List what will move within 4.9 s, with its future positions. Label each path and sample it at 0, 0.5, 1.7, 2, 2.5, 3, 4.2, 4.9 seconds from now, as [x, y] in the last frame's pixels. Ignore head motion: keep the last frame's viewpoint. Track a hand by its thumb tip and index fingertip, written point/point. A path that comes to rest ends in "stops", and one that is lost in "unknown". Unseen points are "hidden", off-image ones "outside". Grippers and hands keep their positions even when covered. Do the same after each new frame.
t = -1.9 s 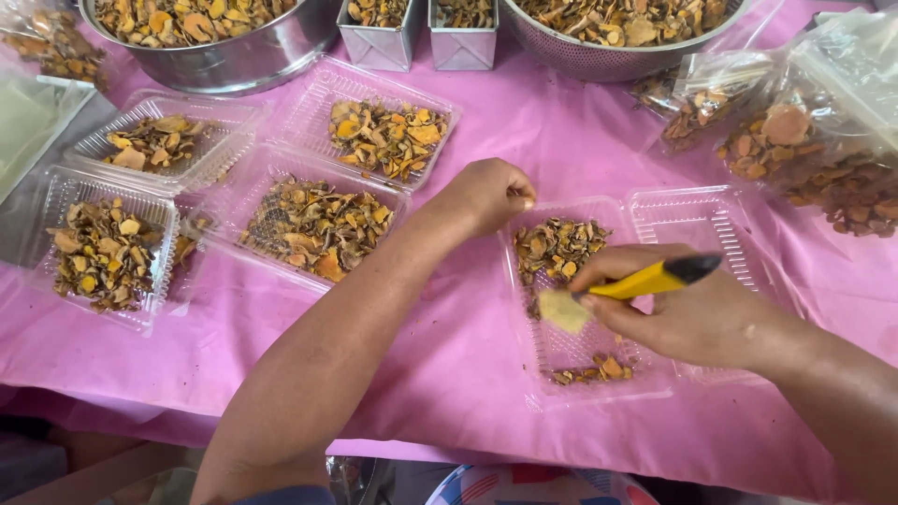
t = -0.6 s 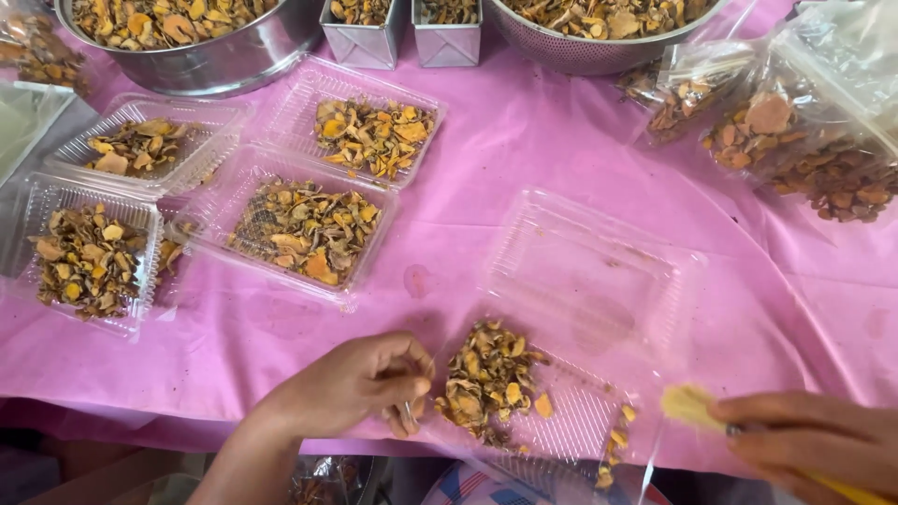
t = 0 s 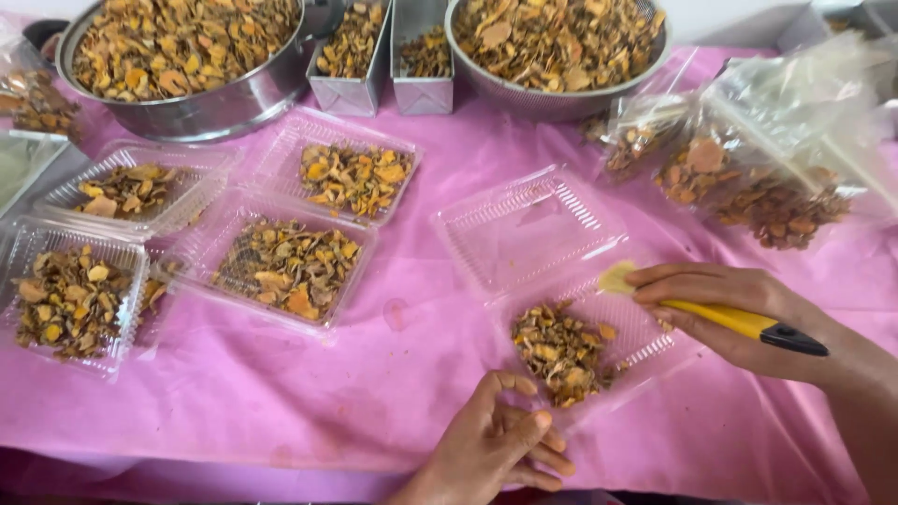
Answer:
yellow-handled paintbrush: [709, 311] [702, 269] [704, 183] [641, 185] [649, 174] [669, 167] [647, 169] [622, 209]
clear plastic clamshell container: [561, 292] [561, 291] [555, 275] stops
portion of dried turmeric slices: [561, 351] [581, 353] [614, 310] [609, 299] stops
left hand: [547, 415]/[536, 397] [566, 415]/[555, 403] [564, 364]/[568, 353] [570, 359]/[572, 344] [569, 365]/[573, 343] [568, 363]/[575, 342] [572, 372]/[579, 344] [570, 370]/[580, 341]
right hand: [662, 323]/[637, 296] [658, 286]/[636, 259] [636, 229]/[620, 216] [623, 235]/[604, 228] [634, 219]/[627, 225] [635, 233]/[632, 238] [618, 248]/[595, 233] [612, 261]/[603, 266]

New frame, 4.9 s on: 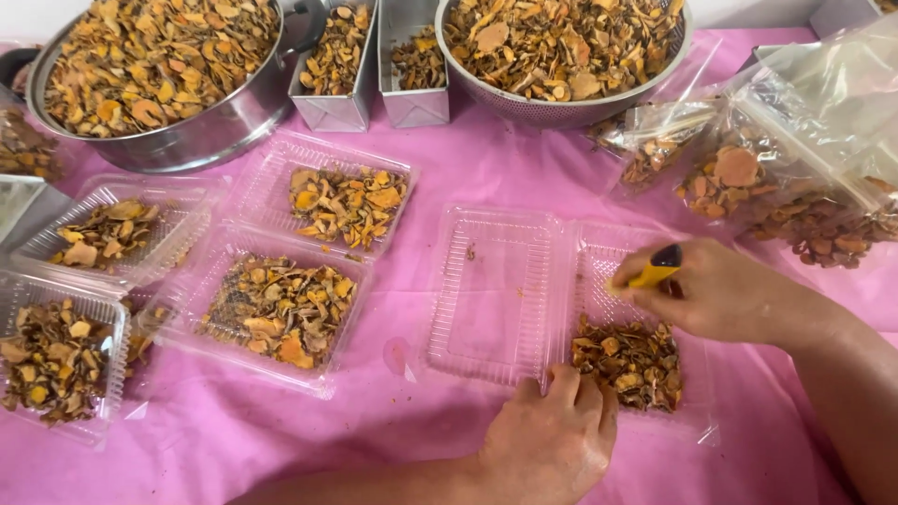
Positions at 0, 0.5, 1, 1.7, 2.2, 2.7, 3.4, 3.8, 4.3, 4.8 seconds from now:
yellow-handled paintbrush: [645, 276] [633, 331] [466, 353] [437, 369] stops
small clear zip bag: hidden hidden hidden hidden [882, 105] [804, 160] [614, 293] [604, 301] [568, 307] [503, 298]
portion of dried turmeric slices: [627, 362] [632, 381] [668, 402] [668, 402] [668, 402] [668, 402] [668, 402] [668, 402] [668, 402] [619, 377]
left hand: [587, 418]/[597, 384] [589, 424]/[596, 396] [609, 465]/[617, 474] [592, 478]/[594, 461] [627, 464]/[626, 452] [661, 374]/[717, 326] [601, 350]/[619, 227] [614, 371]/[613, 239] [595, 346]/[609, 256] [528, 318]/[564, 248]
right hand: [629, 293]/[619, 294] [591, 312]/[582, 299] [496, 323]/[481, 316] outside outside unknown

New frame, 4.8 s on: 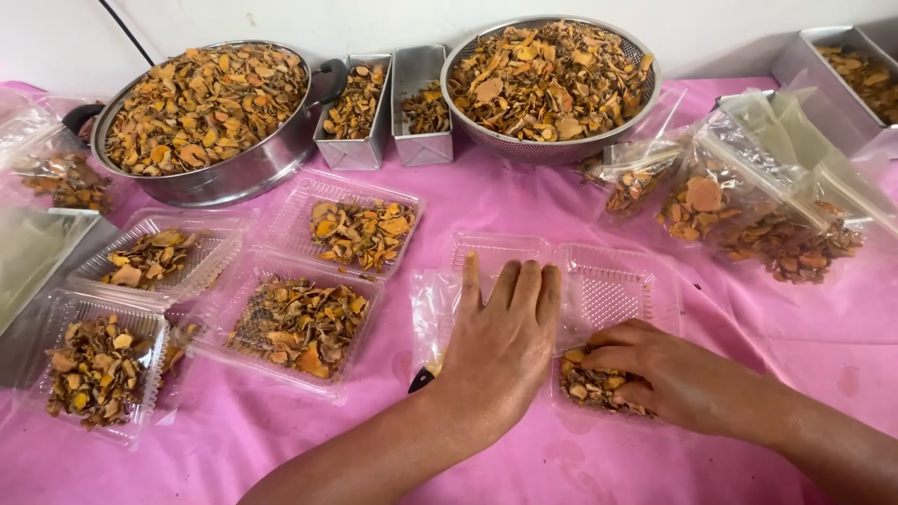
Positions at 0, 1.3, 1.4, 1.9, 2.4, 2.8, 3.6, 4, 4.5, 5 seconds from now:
small clear zip bag: [498, 311] [526, 306] [531, 306] [570, 296] [527, 287] [546, 294] [510, 295] [514, 296] [546, 296] [568, 298]
portion of dried turmeric slices: [603, 382] [614, 376] [614, 376] [614, 376] [614, 376] [587, 377] [573, 393] stops
left hand: [522, 330]/[549, 266] [583, 352]/[575, 266] [596, 346]/[572, 258] [608, 340]/[564, 234] [526, 291]/[521, 196] [564, 340]/[566, 241] [554, 340]/[563, 261] [566, 339]/[562, 252] [581, 341]/[568, 249] [591, 346]/[565, 245]
right hand: [616, 392]/[579, 370] [610, 314]/[605, 297] [618, 312]/[599, 282] [673, 275]/[631, 274] [627, 355]/[603, 318] [593, 385]/[573, 364] [603, 296]/[607, 275] [603, 296]/[585, 279] [607, 288]/[605, 266] [630, 288]/[605, 270]

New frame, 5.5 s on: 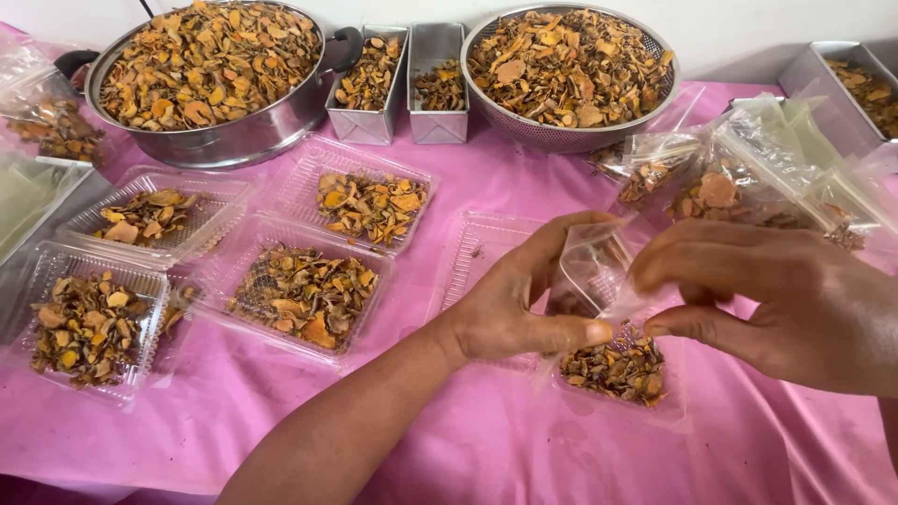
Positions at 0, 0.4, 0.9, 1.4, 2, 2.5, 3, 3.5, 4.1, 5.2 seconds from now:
small clear zip bag: [592, 281] [580, 341] [609, 362] [623, 342] [634, 291] [582, 287] [547, 286] [521, 281] [516, 274] [577, 257]
portion of dried turmeric slices: [615, 369] [615, 369] [615, 369] [615, 369] [615, 369] [615, 369] [601, 361] [595, 366] [614, 361] [614, 361]
left hand: [604, 332]/[618, 228] [587, 338]/[632, 254] [608, 375]/[632, 266] [595, 375]/[624, 311] [580, 389]/[622, 243] [590, 363]/[595, 211] [560, 345]/[591, 234] [528, 294]/[572, 237] [517, 308]/[567, 234] [608, 307]/[580, 198]
right hand: [655, 328]/[642, 289] [641, 319]/[641, 326] [638, 347]/[634, 363] [653, 324]/[634, 325] [678, 311]/[680, 323] [610, 331]/[574, 323] [601, 384]/[562, 339] [605, 370]/[562, 349] [630, 297]/[619, 282] [663, 205]/[640, 202]

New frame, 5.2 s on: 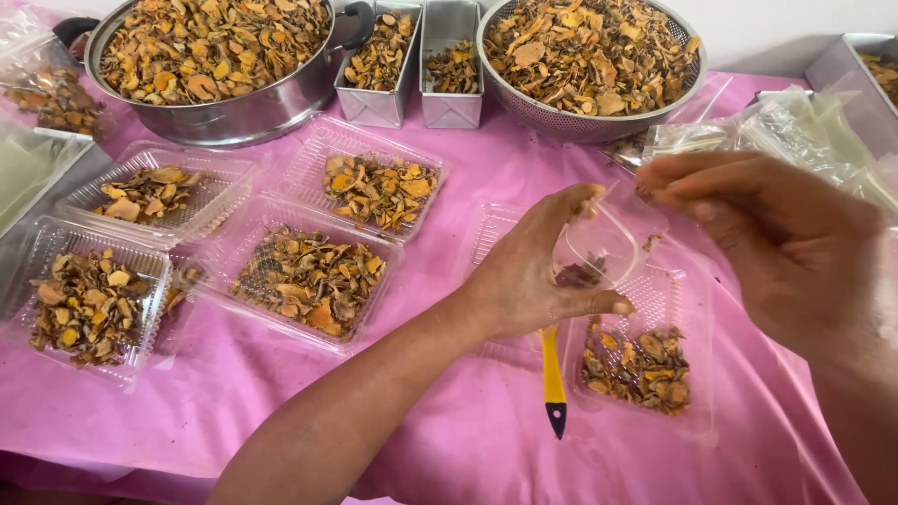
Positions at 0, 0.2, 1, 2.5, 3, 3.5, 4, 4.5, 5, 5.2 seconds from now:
yellow-handled paintbrush: [551, 362] [551, 362] [553, 330] [452, 292] stops
small clear zip bag: [592, 252] [583, 266] [546, 186] [594, 280] [586, 260] [590, 242] [587, 212] [580, 247] [585, 260] [592, 267]
portion of dried turmeric slices: [636, 369] [636, 369] [636, 369] [594, 359] [605, 360] [605, 360] [585, 354] [593, 355] [683, 282] [654, 259]
left hand: [624, 306]/[597, 190] [620, 313]/[612, 194] [569, 236]/[524, 96] [574, 328]/[605, 218] [599, 319]/[592, 206] [621, 306]/[592, 182] [614, 283]/[576, 146] [582, 306]/[591, 185] [577, 319]/[597, 200] [599, 331]/[601, 203]
right hand: [692, 201]/[666, 197] [691, 245]/[629, 226] [574, 393]/[534, 380] [614, 360]/[588, 342] [634, 247]/[649, 207] [694, 227]/[688, 202] [577, 368]/[561, 310] [579, 376]/[555, 364] [677, 283]/[663, 257] [641, 265]/[641, 233]

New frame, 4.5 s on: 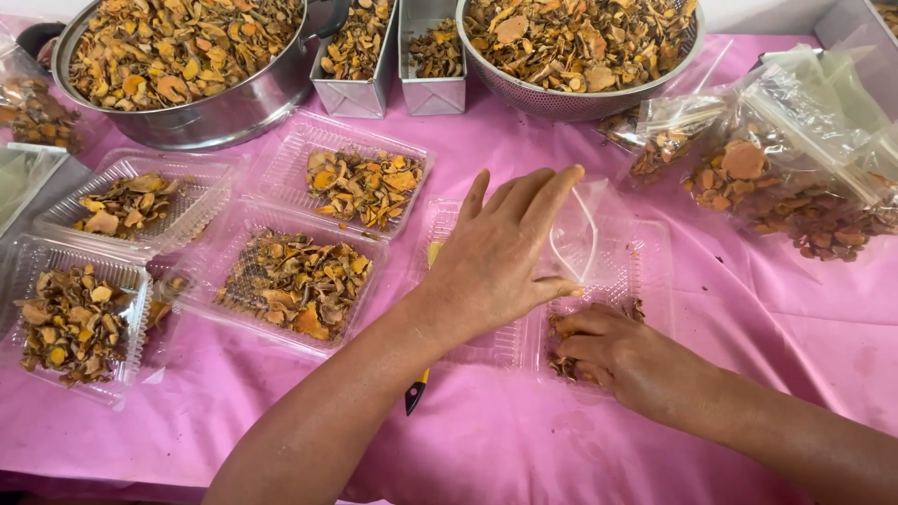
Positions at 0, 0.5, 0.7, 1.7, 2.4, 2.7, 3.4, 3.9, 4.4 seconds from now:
small clear zip bag: [568, 236] [573, 249] [581, 257] [526, 210] [570, 206] [578, 212] [586, 213] [577, 239] [573, 234]
portion of dried turmeric slices: [589, 345] [674, 270] [638, 251] [544, 272] [536, 242] [536, 243] [536, 251] hidden hidden
left hand: [574, 297]/[575, 170] [569, 310]/[582, 186] [591, 322]/[587, 189] [511, 230]/[524, 110] [595, 291]/[558, 134] [600, 297]/[565, 142] [607, 299]/[572, 143] [575, 306]/[579, 169] [589, 302]/[578, 171]
right hand: [576, 367]/[551, 355] [671, 270]/[655, 243] [629, 255]/[627, 221] [645, 356]/[611, 296] [692, 316]/[681, 314] [670, 337]/[654, 314] [667, 366]/[603, 361] [618, 345]/[597, 349] [648, 248]/[653, 198]

